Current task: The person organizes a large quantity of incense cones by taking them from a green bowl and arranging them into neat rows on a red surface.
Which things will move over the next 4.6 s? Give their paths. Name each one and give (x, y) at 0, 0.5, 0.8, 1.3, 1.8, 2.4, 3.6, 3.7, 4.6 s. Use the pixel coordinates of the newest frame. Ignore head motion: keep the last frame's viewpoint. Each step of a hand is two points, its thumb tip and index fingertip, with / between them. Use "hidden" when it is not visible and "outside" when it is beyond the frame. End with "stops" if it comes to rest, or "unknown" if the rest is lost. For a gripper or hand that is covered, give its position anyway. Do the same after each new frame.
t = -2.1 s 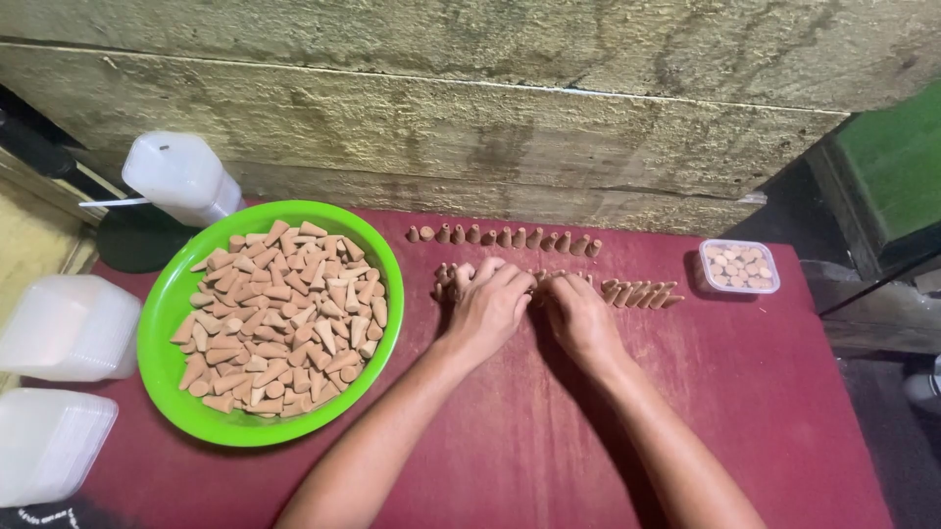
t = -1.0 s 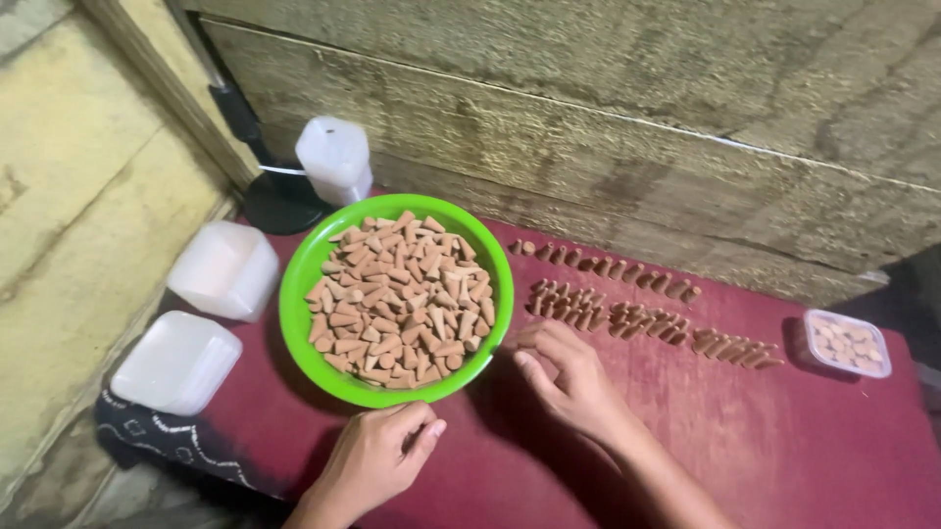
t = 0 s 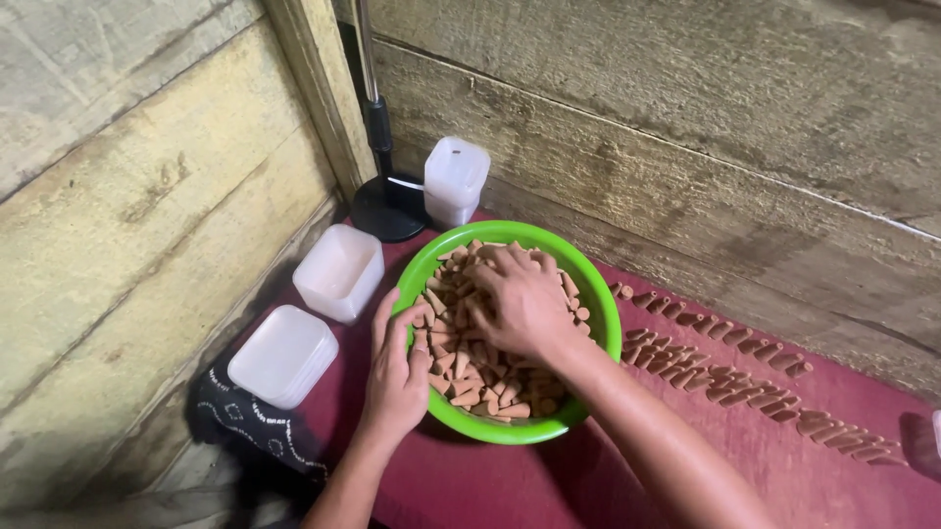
terracotta incense cone: hidden hidden hidden hidden hidden hidden (459, 308) (471, 306) (564, 315)
left hand: (417, 348)/(426, 310) (406, 345)/(411, 308) (406, 346)/(416, 313) (406, 345)/(415, 313) (404, 346)/(413, 309) (406, 345)/(416, 309) (407, 346)/(420, 322) (406, 346)/(419, 322) (436, 359)/(442, 364)
right hand: (473, 306)/(471, 268) (470, 370)/(463, 339) (499, 298)/(489, 289) (504, 281)/(508, 249) (445, 362)/(442, 328) (508, 311)/(512, 305) (466, 327)/(466, 304) (472, 314)/(468, 295) (564, 327)/(565, 315)

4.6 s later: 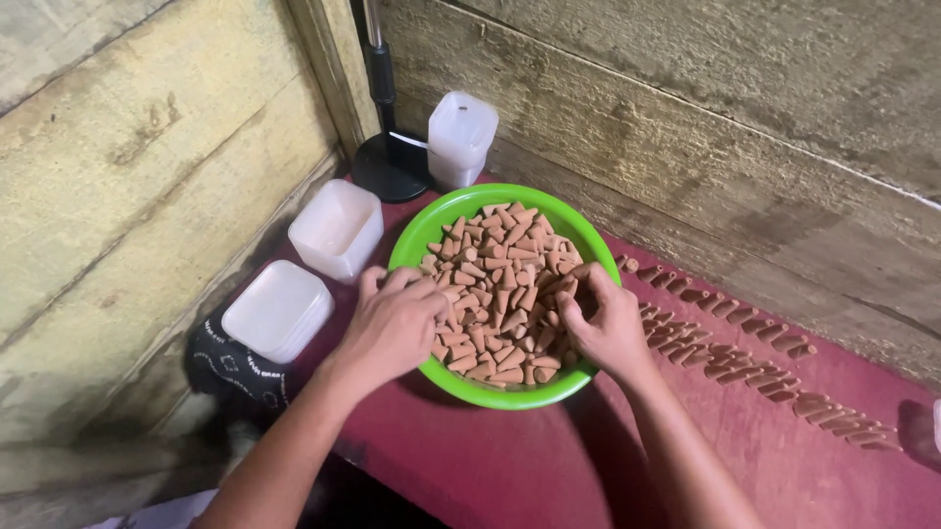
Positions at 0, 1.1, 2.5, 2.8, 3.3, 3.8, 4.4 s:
terracotta incense cone: (565, 285) (575, 287) (591, 291) (653, 321) (765, 479) (820, 442) (801, 436)
terracotta incense cone: hidden hidden (462, 321) (487, 314) (619, 404) (751, 419) hidden
left hand: (432, 323)/(438, 328) (446, 339)/(437, 325) (466, 330)/(475, 326) (474, 310)/(490, 299) (624, 421)/(634, 406) (747, 432)/(754, 424) (742, 416)/(742, 411)
right hand: (564, 296)/(566, 284) (563, 298)/(562, 289) (572, 291)/(568, 281) (632, 321)/(616, 296) (736, 482)/(722, 465) (780, 444)/(774, 429) (768, 435)/(771, 425)

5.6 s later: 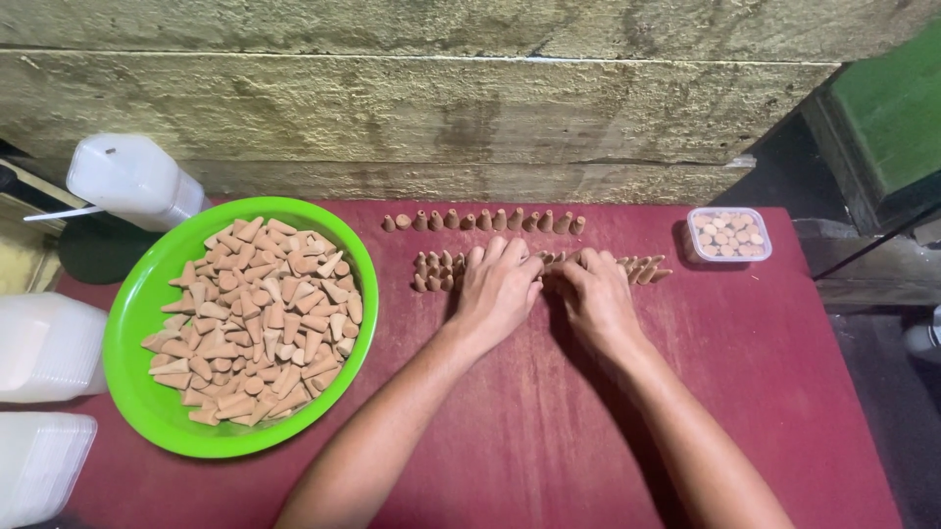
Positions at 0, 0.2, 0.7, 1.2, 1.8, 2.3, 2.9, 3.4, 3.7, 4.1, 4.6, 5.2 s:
left hand: (536, 289)/(532, 278) (536, 289)/(532, 278) (536, 287)/(532, 278) (523, 300)/(522, 277) (365, 473)/(369, 467) (156, 394)/(134, 362) (132, 404)/(119, 363) (297, 408)/(323, 359) (274, 360)/(289, 325) (277, 281)/(273, 257) (254, 264)/(247, 237) (282, 378)/(274, 348)
right hand: (556, 289)/(552, 283) (559, 294)/(561, 281) (559, 288)/(564, 282) (563, 285)/(568, 278) (436, 337)/(435, 334) (238, 327)/(256, 257) (222, 421)/(197, 408) (362, 327)/(336, 335) (357, 335)/(337, 346) (347, 338)/(335, 353) (344, 342)/(335, 359) (342, 349)/(333, 364)

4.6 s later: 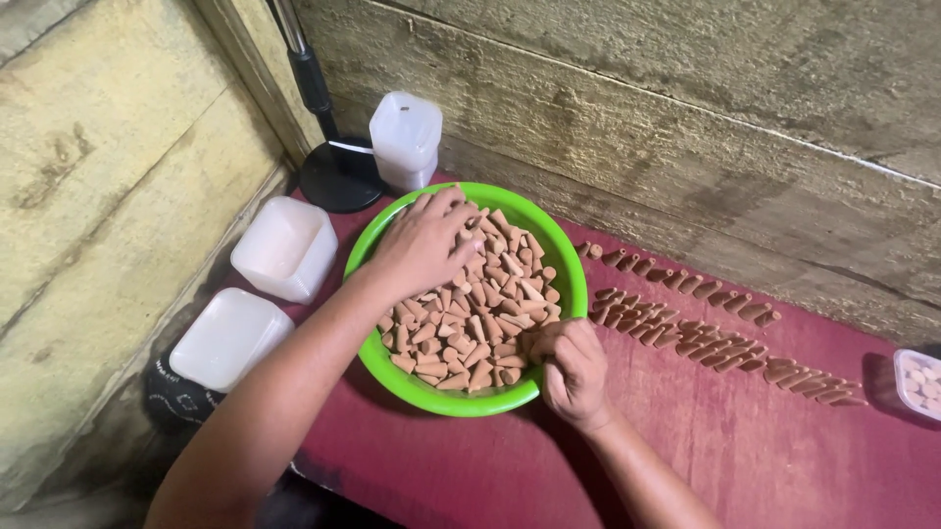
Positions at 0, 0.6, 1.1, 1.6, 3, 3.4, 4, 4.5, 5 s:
terracotta incense cone: hidden hidden (389, 305) (378, 297) (357, 234) (384, 257) stops
left hand: (475, 245)/(475, 218) (483, 357)/(484, 328) (449, 342)/(456, 352) (363, 306)/(394, 281) (351, 243)/(364, 216) (369, 269)/(388, 244) stops
right hand: (551, 347)/(531, 358) (553, 353)/(531, 363) (549, 348)/(533, 355) (401, 371)/(376, 334) (407, 379)/(381, 347) (423, 317)/(420, 289) (478, 291)/(472, 240) (476, 293)/(485, 250) (400, 351)/(385, 321)

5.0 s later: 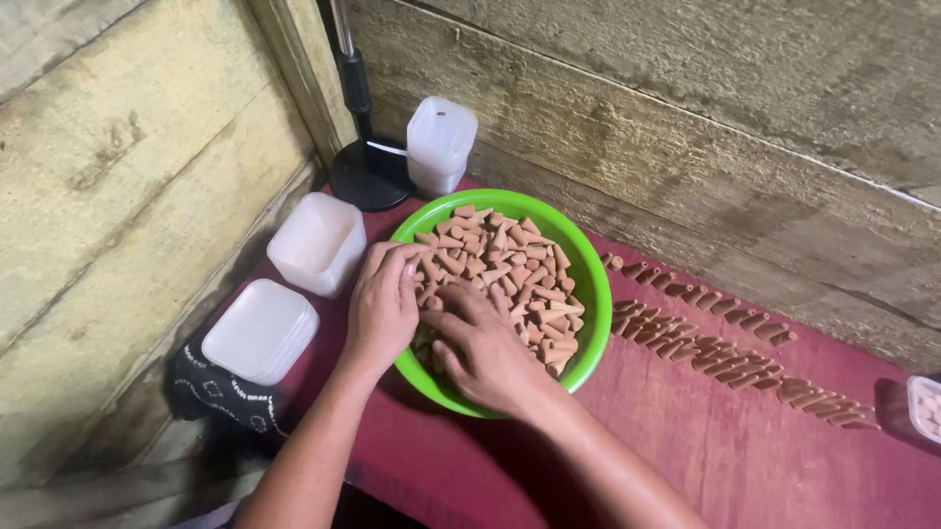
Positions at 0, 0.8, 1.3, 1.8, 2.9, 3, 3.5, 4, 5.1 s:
terracotta incense cone: (416, 262) (420, 261) (425, 260) (430, 261) (744, 429) (776, 425) (783, 388) (767, 383) (770, 389)
terracotta incense cone: hidden hidden hidden (538, 288) (788, 447) (803, 431) (780, 399) (774, 396) (786, 397)
left hand: (408, 267)/(427, 249) (412, 267)/(429, 250) (414, 266)/(430, 251) (415, 268)/(431, 249) (728, 442)/(735, 431) (758, 434)/(766, 428) (764, 389)/(766, 386) (753, 380)/(748, 378) (687, 439)/(674, 437)
right hand: (433, 349)/(418, 319) (563, 293)/(551, 279) (547, 296)/(549, 287) (544, 299)/(540, 291) (782, 457)/(788, 449) (793, 435)/(800, 431) (774, 410)/(774, 400) (772, 405)/(769, 393) (787, 415)/(797, 453)

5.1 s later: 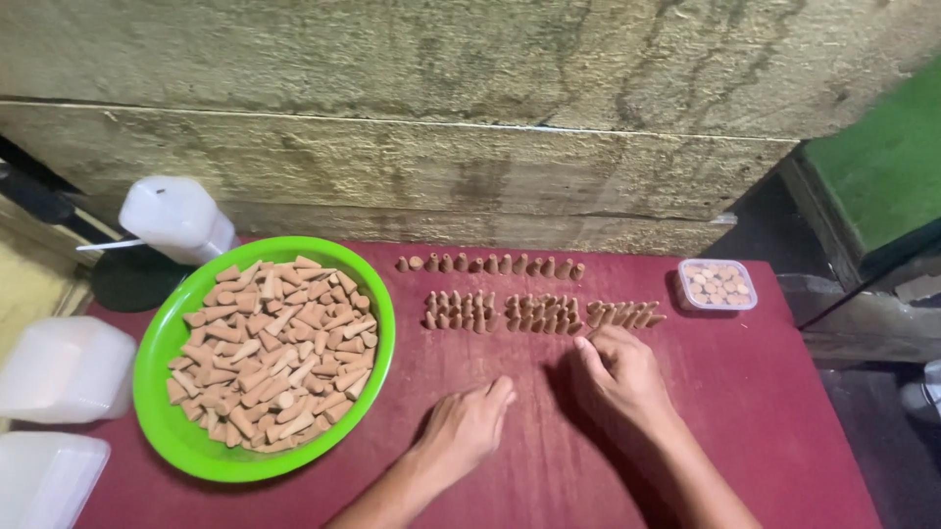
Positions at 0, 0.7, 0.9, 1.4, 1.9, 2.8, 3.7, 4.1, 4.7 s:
pale tan incense cone: hidden hidden hidden hidden hidden hidden (305, 299) (221, 285) (150, 301)
left hand: (510, 400)/(499, 404) (251, 473)/(276, 473) (191, 378)/(209, 374) (320, 315)/(317, 276) (315, 409)/(327, 369) (303, 289)/(310, 290) (301, 309)/(302, 299) (225, 302)/(228, 285) (154, 305)/(163, 291)
right hand: (579, 342)/(600, 371) (364, 302)/(368, 259) (356, 319)/(348, 263) (355, 313)/(348, 259) (361, 311)/(353, 258) (365, 310)/(358, 257) (367, 305)/(361, 253) (359, 314)/(351, 258) (246, 406)/(211, 368)

